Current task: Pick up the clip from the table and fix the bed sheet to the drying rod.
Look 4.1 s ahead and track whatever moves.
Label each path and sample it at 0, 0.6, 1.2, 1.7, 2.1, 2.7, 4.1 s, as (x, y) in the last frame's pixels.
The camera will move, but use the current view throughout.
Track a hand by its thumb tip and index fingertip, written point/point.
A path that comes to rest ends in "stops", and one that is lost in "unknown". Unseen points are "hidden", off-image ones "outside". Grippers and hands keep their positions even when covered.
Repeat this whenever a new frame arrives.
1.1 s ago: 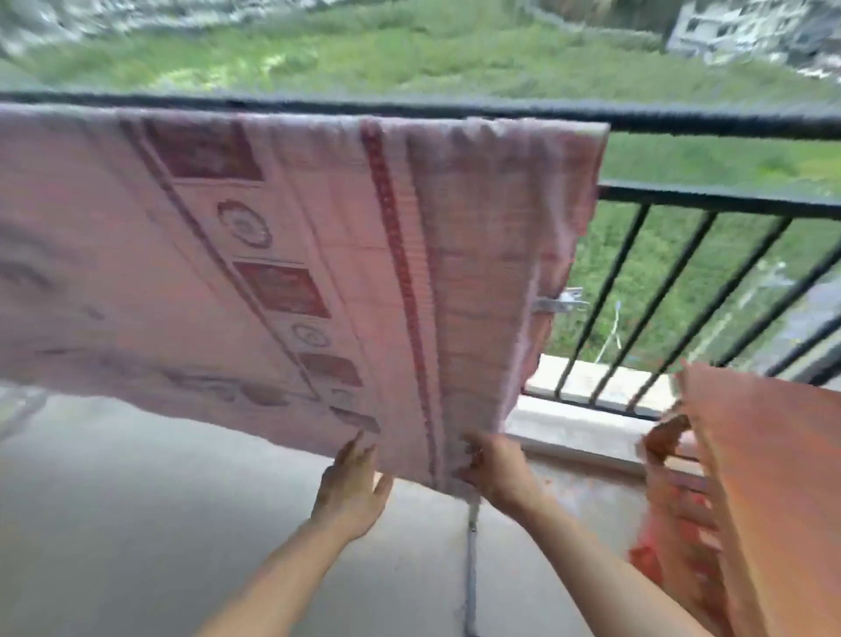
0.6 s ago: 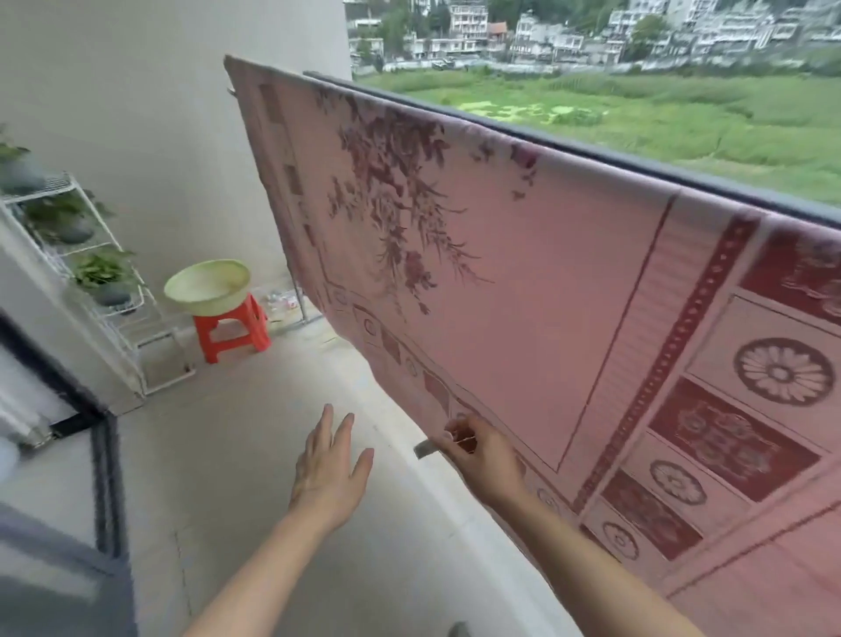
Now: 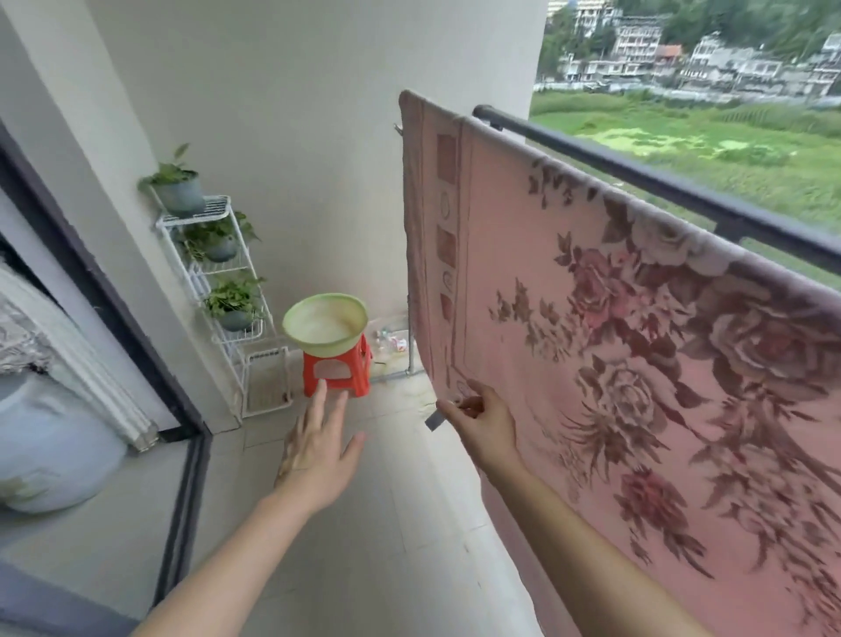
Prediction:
metal clothes clip: (444, 414) (359, 252) (387, 222) (399, 223) (398, 228) (398, 227) (408, 222)
pink floral bed sheet: (624, 368) (624, 368) (624, 368) (624, 368) (461, 198) (455, 211) (427, 255)
left hand: (361, 428)/(340, 388) (313, 259)/(305, 243) (354, 212)/(349, 206) (395, 227)/(397, 228) (406, 227)/(406, 226) (400, 242)/(401, 242) (407, 262)/(407, 264)
right hand: (441, 403)/(460, 380) (364, 255)/(356, 248) (385, 217)/(390, 221) (397, 221)/(405, 223) (398, 226)/(405, 226) (397, 225)/(405, 226) (402, 219)/(414, 220)

